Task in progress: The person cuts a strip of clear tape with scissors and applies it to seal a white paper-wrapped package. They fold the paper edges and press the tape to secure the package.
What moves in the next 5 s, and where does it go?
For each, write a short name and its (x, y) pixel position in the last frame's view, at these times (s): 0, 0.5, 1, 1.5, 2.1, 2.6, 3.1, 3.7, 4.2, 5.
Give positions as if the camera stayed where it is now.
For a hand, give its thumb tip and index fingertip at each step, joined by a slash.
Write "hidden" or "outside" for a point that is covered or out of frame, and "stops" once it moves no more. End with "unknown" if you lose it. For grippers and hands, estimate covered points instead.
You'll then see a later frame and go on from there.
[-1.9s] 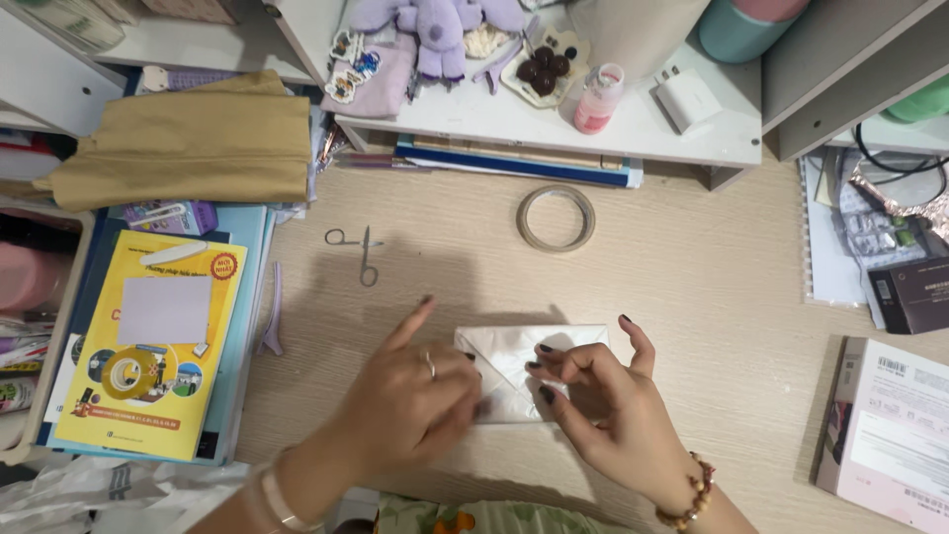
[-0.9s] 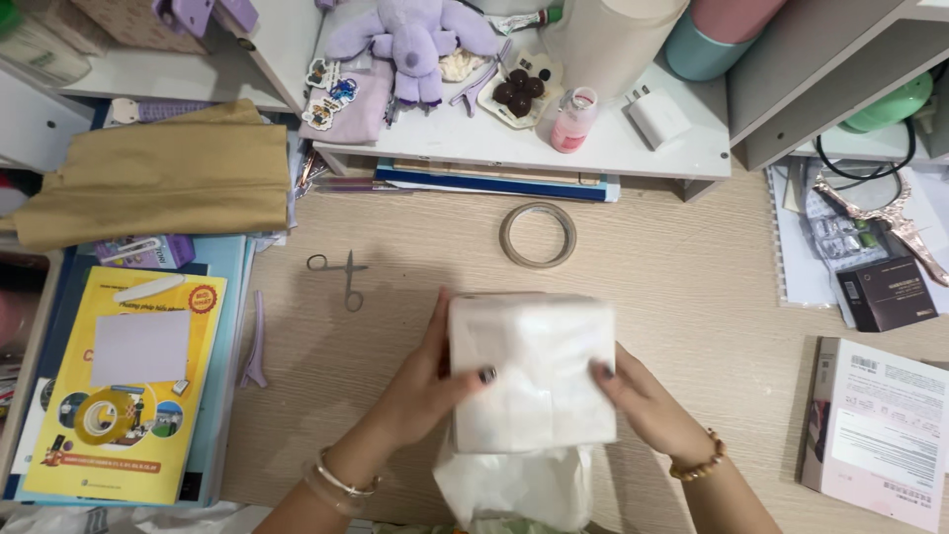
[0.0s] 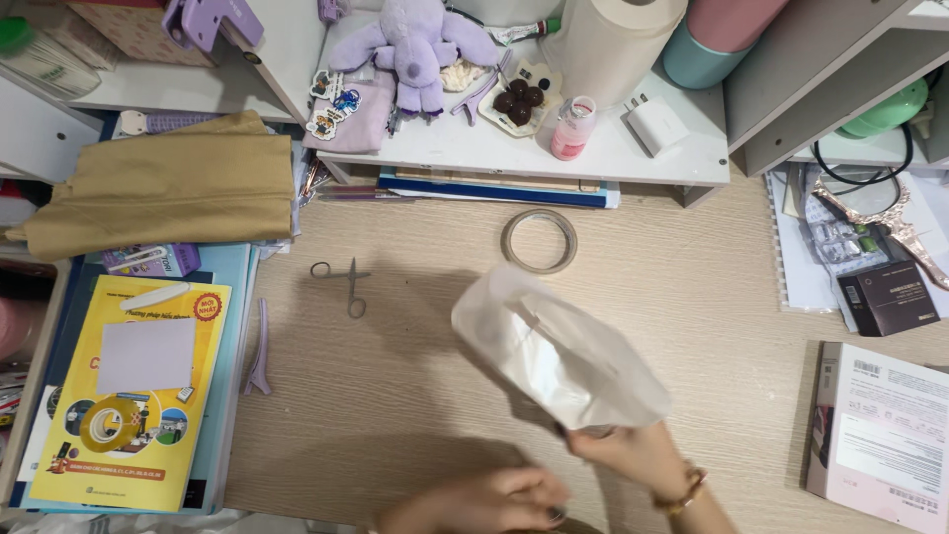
white paper-wrapped package: (559, 353) (563, 364) (574, 348) (570, 353) (571, 359) (575, 354) (548, 357) (538, 349) (574, 321) (583, 353)
left hand: (555, 495)/(555, 503) (518, 399)/(483, 287) (528, 392)/(490, 301) (494, 386)/(464, 343) (480, 372)/(461, 363) (487, 366)/(478, 355) (493, 355)/(476, 374) (490, 350)/(473, 369) (487, 358)/(481, 364) (502, 353)/(484, 363)
right hand: (560, 435)/(572, 357) (579, 376)/(554, 272) (685, 296)/(692, 280) (714, 337)/(801, 309) (617, 449)/(637, 332) (548, 434)/(538, 395) (546, 339)/(580, 301) (563, 309)/(578, 307) (503, 354)/(520, 352) (764, 213)/(728, 161)

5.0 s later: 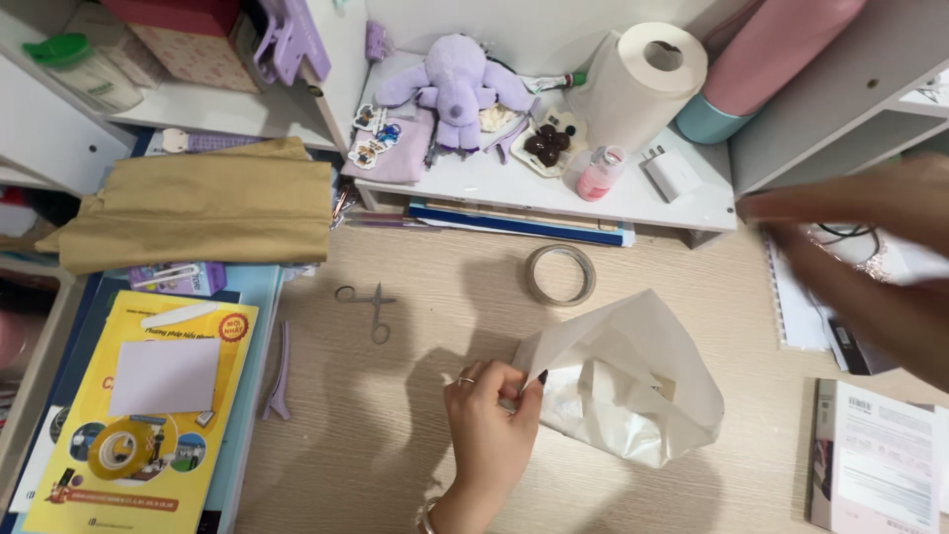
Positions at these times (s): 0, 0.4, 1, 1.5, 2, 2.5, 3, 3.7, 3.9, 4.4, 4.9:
white paper-wrapped package: (620, 386) (617, 386) (611, 392) (614, 397) (616, 392) (611, 383) (623, 387) (645, 409) (650, 405) (645, 419) (651, 376)
left hand: (539, 383)/(523, 391) (580, 427)/(580, 415) (579, 414)/(579, 371) (576, 405)/(577, 367) (576, 421)/(583, 386) (593, 444)/(581, 398) (601, 446)/(584, 390) (615, 429)/(612, 392) (615, 430)/(610, 391) (620, 448)/(607, 400) (622, 436)/(611, 400)
right hand: (803, 267)/(770, 220) (667, 455)/(680, 374) (679, 345)/(742, 333) (638, 308)/(639, 301) (735, 392)/(748, 366) (654, 395)/(652, 373) (670, 390)/(666, 362) (673, 348)/(675, 340) (676, 314)/(681, 303) (606, 350)/(651, 361) (625, 307)/(596, 293)

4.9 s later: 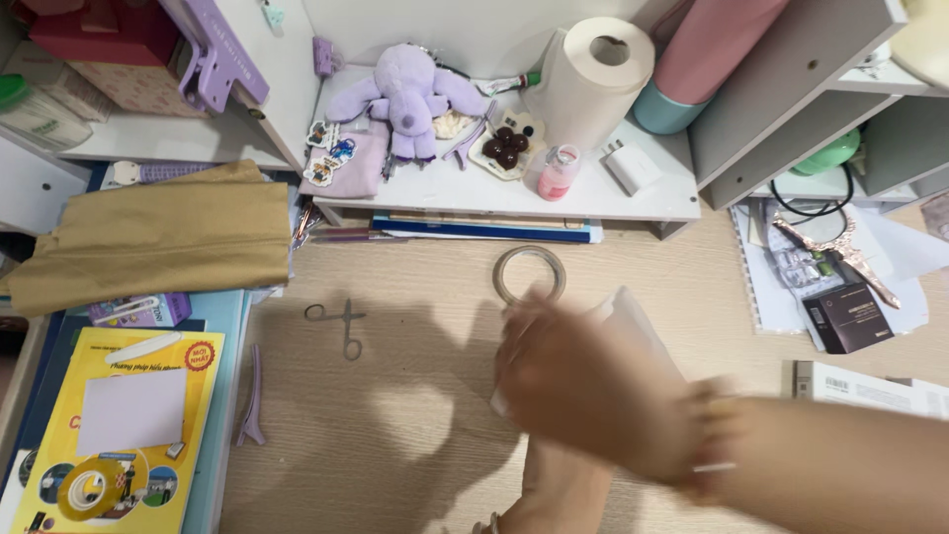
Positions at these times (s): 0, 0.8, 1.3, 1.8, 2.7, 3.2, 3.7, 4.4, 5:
white paper-wrapped package: (611, 371) (615, 394) (614, 397) (605, 399) (601, 398) (611, 393) (607, 387) (600, 386) (611, 385)
left hand: (596, 431)/(583, 397) (575, 439)/(566, 383) (573, 413)/(575, 392) (590, 429)/(589, 367) (568, 419)/(558, 416) (622, 478)/(601, 412) (615, 444)/(604, 378) (614, 464)/(621, 396) (619, 466)/(621, 387)
right hand: (569, 307)/(540, 295) (763, 258)/(744, 230) (656, 456)/(665, 394) (674, 456)/(675, 440) (668, 434)/(666, 450) (696, 413)/(702, 405) (707, 430)/(700, 370) (678, 432)/(676, 408) (751, 404)/(770, 365)

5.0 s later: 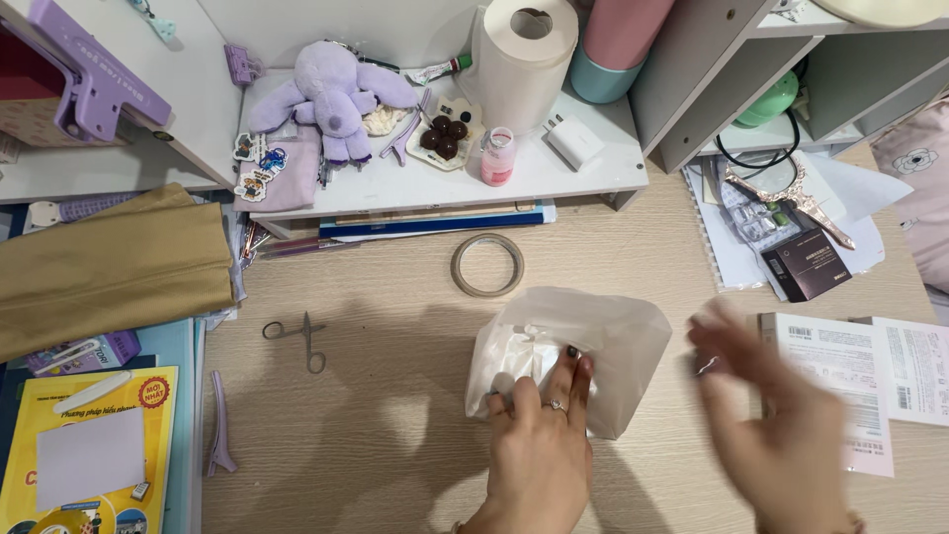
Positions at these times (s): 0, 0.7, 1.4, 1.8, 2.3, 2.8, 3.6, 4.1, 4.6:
left hand: (579, 442)/(573, 364) (583, 443)/(570, 357) (579, 437)/(568, 356) (573, 425)/(559, 349) (550, 387)/(565, 316) (540, 391)/(527, 328) (498, 396)/(469, 341) (501, 387)/(501, 349) (503, 391)/(506, 355)
right hand: (690, 366)/(706, 324) (640, 320)/(650, 299) (630, 367)/(636, 355) (720, 344)/(694, 310) (581, 432)/(579, 399) (575, 405)/(562, 352) (633, 386)/(698, 343) (554, 388)/(538, 348) (571, 295)/(563, 285)

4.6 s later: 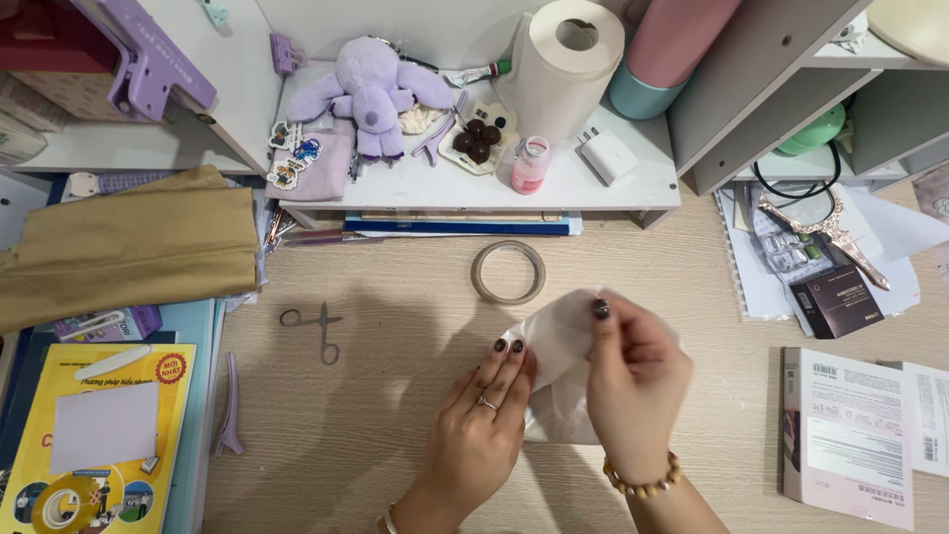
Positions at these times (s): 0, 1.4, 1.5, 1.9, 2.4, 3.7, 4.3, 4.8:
left hand: (520, 401)/(526, 365) (546, 390)/(549, 368) (543, 377)/(544, 368) (571, 369)/(552, 367) (510, 393)/(478, 333) (490, 378)/(473, 327) (522, 357)/(525, 334) (525, 353)/(524, 333)
right hand: (599, 311)/(590, 300) (641, 356)/(619, 278) (641, 348)/(626, 305) (699, 353)/(727, 341) (572, 446)/(560, 408) (561, 350)/(567, 364) (577, 335)/(578, 330) (580, 283)/(536, 196)

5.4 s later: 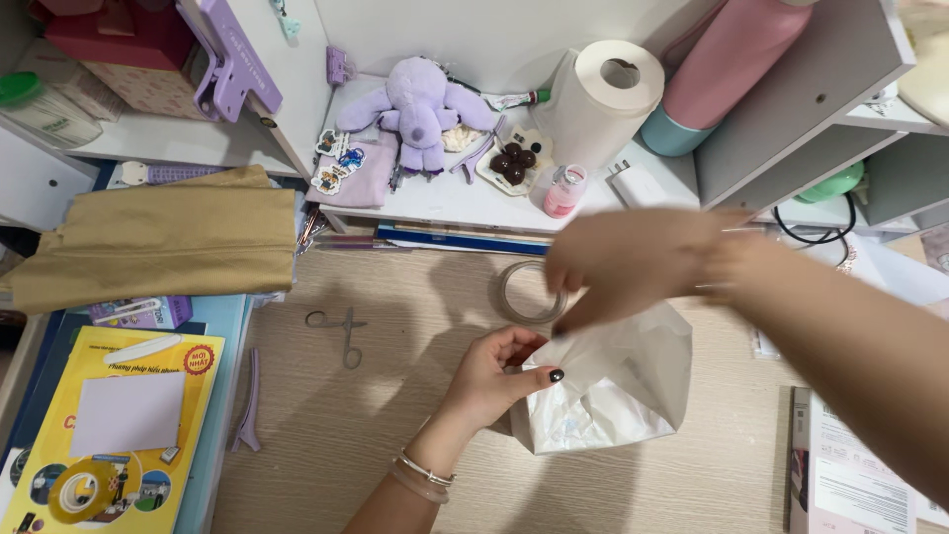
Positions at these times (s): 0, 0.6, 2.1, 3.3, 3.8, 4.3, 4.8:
left hand: (558, 376)/(553, 349) (555, 379)/(538, 348) (566, 390)/(597, 382) (572, 411)/(570, 385) (575, 405)/(585, 380) (572, 415)/(581, 388) (597, 461)/(590, 378)
right hand: (557, 344)/(560, 309) (610, 303)/(601, 294) (631, 416)/(634, 376) (585, 400)/(632, 335) (686, 365)/(677, 336) (625, 364)/(622, 285) (534, 356)/(545, 349)

